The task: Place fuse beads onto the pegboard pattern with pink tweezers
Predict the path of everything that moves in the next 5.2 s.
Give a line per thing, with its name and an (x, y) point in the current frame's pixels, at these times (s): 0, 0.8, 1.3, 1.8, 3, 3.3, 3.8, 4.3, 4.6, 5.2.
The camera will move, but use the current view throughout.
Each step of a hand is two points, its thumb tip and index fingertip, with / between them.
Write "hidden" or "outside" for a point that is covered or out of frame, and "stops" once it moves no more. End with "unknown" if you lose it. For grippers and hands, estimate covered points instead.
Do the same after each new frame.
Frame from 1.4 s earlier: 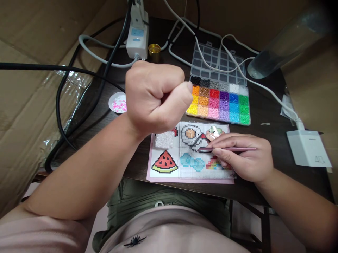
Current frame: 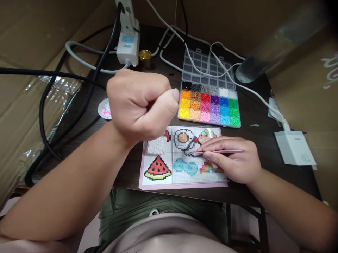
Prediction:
pink tweezers: (218, 152) (218, 152) (219, 153) (219, 153) (217, 153) (217, 152) (224, 145) (217, 154) (216, 153) (214, 153)
left hand: (184, 89)/(147, 116) (177, 88)/(148, 116) (174, 86)/(147, 114) (188, 87)/(148, 114) (176, 85)/(145, 115) (170, 87)/(146, 115) (181, 100)/(147, 119) (179, 95)/(148, 116) (177, 101)/(144, 115) (178, 96)/(144, 111)
right hand: (198, 152)/(197, 156) (199, 153)/(199, 158) (199, 154)/(201, 159) (197, 156)/(201, 160) (196, 156)/(200, 159) (198, 154)/(199, 157) (213, 146)/(210, 149) (198, 153)/(197, 158) (195, 155)/(195, 156) (194, 155)/(194, 156)

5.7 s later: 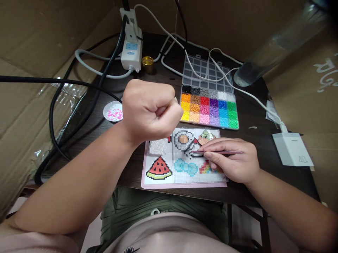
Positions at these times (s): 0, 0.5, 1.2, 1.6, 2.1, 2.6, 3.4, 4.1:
left hand: (181, 99)/(148, 114) (182, 100)/(148, 114) (171, 103)/(148, 116) (172, 102)/(148, 116) (169, 104)/(148, 116) (179, 99)/(148, 115) (178, 95)/(148, 114) (178, 99)/(149, 115)

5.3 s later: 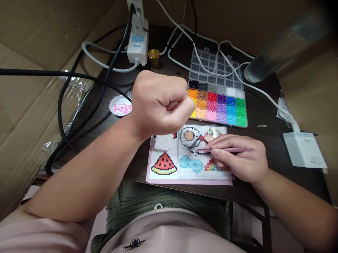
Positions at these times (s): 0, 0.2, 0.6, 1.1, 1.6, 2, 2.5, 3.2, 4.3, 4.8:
pink tweezers: (224, 150) (224, 150) (226, 150) (224, 152) (224, 150) (222, 150) (224, 149) (227, 149) (235, 146) (235, 146)
right hand: (206, 149)/(205, 153) (206, 149)/(206, 154) (207, 151)/(210, 158) (204, 151)/(208, 159) (205, 150)/(207, 154) (202, 151)/(204, 153) (205, 148)/(206, 153) (210, 148)/(210, 154) (221, 144)/(218, 144) (219, 143)/(215, 140)

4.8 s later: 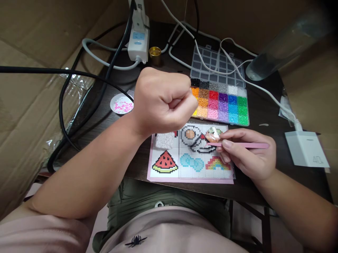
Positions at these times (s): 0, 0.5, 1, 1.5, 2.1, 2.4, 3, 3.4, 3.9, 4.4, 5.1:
pink tweezers: (237, 145) (235, 146) (237, 148) (229, 145) (227, 146) (227, 147) (228, 148) stops
right hand: (221, 141)/(216, 139) (218, 143)/(214, 141) (216, 151)/(214, 149) (210, 145)/(211, 151) (205, 147)/(209, 151) (205, 147)/(208, 151) (207, 149)/(208, 152) (206, 152)/(206, 155) (206, 152)/(206, 160) (205, 152)/(206, 156) (206, 151)/(207, 155)

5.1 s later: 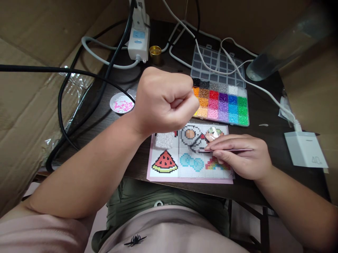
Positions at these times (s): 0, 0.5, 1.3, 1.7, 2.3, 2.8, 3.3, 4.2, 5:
pink tweezers: (226, 150) (232, 148) (240, 145) (235, 146) (228, 147) (227, 148) (227, 149) (225, 149) (229, 146)
left hand: (182, 94)/(162, 109) (192, 88)/(162, 107) (193, 89)/(162, 108) (186, 93)/(162, 108) (182, 94)/(162, 108) (183, 95)/(163, 109) (183, 93)/(164, 108) (189, 90)/(160, 108) (191, 89)/(161, 106)
right hand: (206, 151)/(207, 155) (214, 148)/(216, 155) (220, 146)/(216, 142) (212, 146)/(212, 146) (208, 148)/(207, 149) (206, 148)/(207, 151) (205, 150)/(207, 154) (204, 151)/(206, 154) (207, 148)/(210, 151)

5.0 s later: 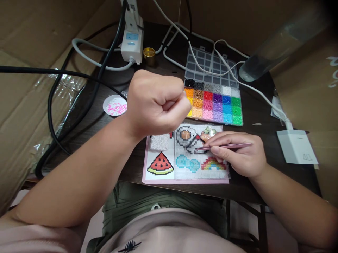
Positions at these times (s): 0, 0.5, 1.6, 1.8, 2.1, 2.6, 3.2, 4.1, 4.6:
pink tweezers: (224, 147) (223, 147) (220, 149) (222, 148) (227, 145) outside (221, 181) (213, 176) (213, 175)
left hand: (183, 91)/(153, 108) (189, 88)/(155, 108) (176, 98)/(155, 110) (175, 99)/(154, 110) (180, 96)/(153, 109) (177, 98)/(150, 111) (176, 100)/(150, 114) (182, 102)/(153, 111) (178, 100)/(153, 111)
right hand: (203, 149)/(205, 152) (204, 147)/(205, 152) (201, 150)/(201, 153) (202, 149)/(203, 151) (206, 146)/(209, 149) (288, 130)/(285, 134) (208, 166)/(204, 164) (202, 164)/(197, 160) (202, 165)/(197, 162)

